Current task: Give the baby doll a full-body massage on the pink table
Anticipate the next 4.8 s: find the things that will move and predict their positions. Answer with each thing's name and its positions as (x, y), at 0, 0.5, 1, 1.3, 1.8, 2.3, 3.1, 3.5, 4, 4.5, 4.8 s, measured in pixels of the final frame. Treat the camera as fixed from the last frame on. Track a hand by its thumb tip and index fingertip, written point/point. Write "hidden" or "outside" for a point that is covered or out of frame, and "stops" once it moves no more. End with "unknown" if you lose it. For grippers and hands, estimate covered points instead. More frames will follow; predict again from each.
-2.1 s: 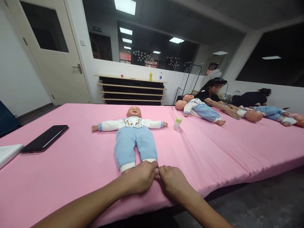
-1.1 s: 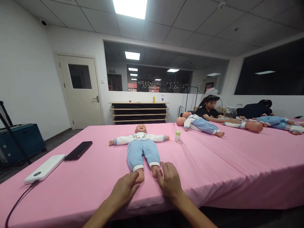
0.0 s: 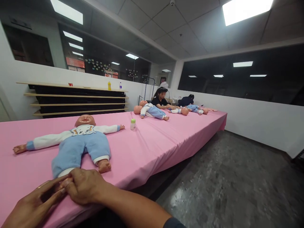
baby doll in white top and blue pants: (84, 139) (76, 141) (74, 142) (74, 142) (75, 142) (75, 142) (78, 141) stops
right hand: (62, 186)/(71, 176) (69, 183)/(70, 180) (66, 186)/(66, 182) (66, 187)/(60, 180) (64, 184)/(71, 176) (68, 184)/(70, 183) (75, 174)/(73, 173) (61, 184)/(75, 175) (69, 179)/(79, 179) (70, 180)/(79, 179) (71, 179)/(78, 181)

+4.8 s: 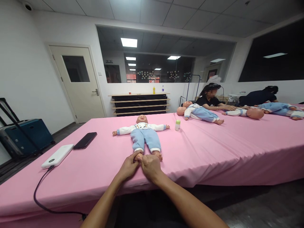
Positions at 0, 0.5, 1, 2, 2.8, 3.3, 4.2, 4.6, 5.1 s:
left hand: (141, 160)/(144, 152) (141, 159)/(143, 150) (137, 152)/(141, 149) (138, 154)/(140, 150) stops

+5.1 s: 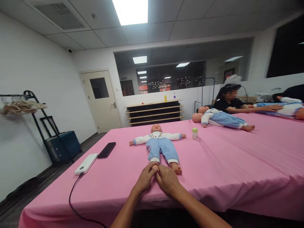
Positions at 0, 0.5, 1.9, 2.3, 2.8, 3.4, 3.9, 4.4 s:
right hand: (158, 172)/(158, 171) (160, 170)/(156, 162) (158, 169)/(160, 174) (158, 170)/(160, 175) (158, 169)/(159, 170) (158, 170)/(159, 173) stops

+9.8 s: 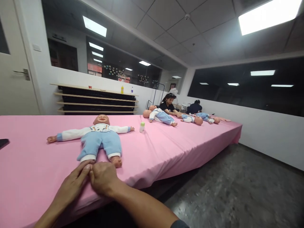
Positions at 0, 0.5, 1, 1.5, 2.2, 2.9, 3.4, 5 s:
left hand: (91, 167)/(94, 159) (90, 165)/(95, 159) (91, 165)/(95, 158) (90, 165)/(95, 159) (90, 165)/(96, 159) (92, 166)/(97, 159) (91, 166)/(97, 160) (85, 165)/(95, 158)

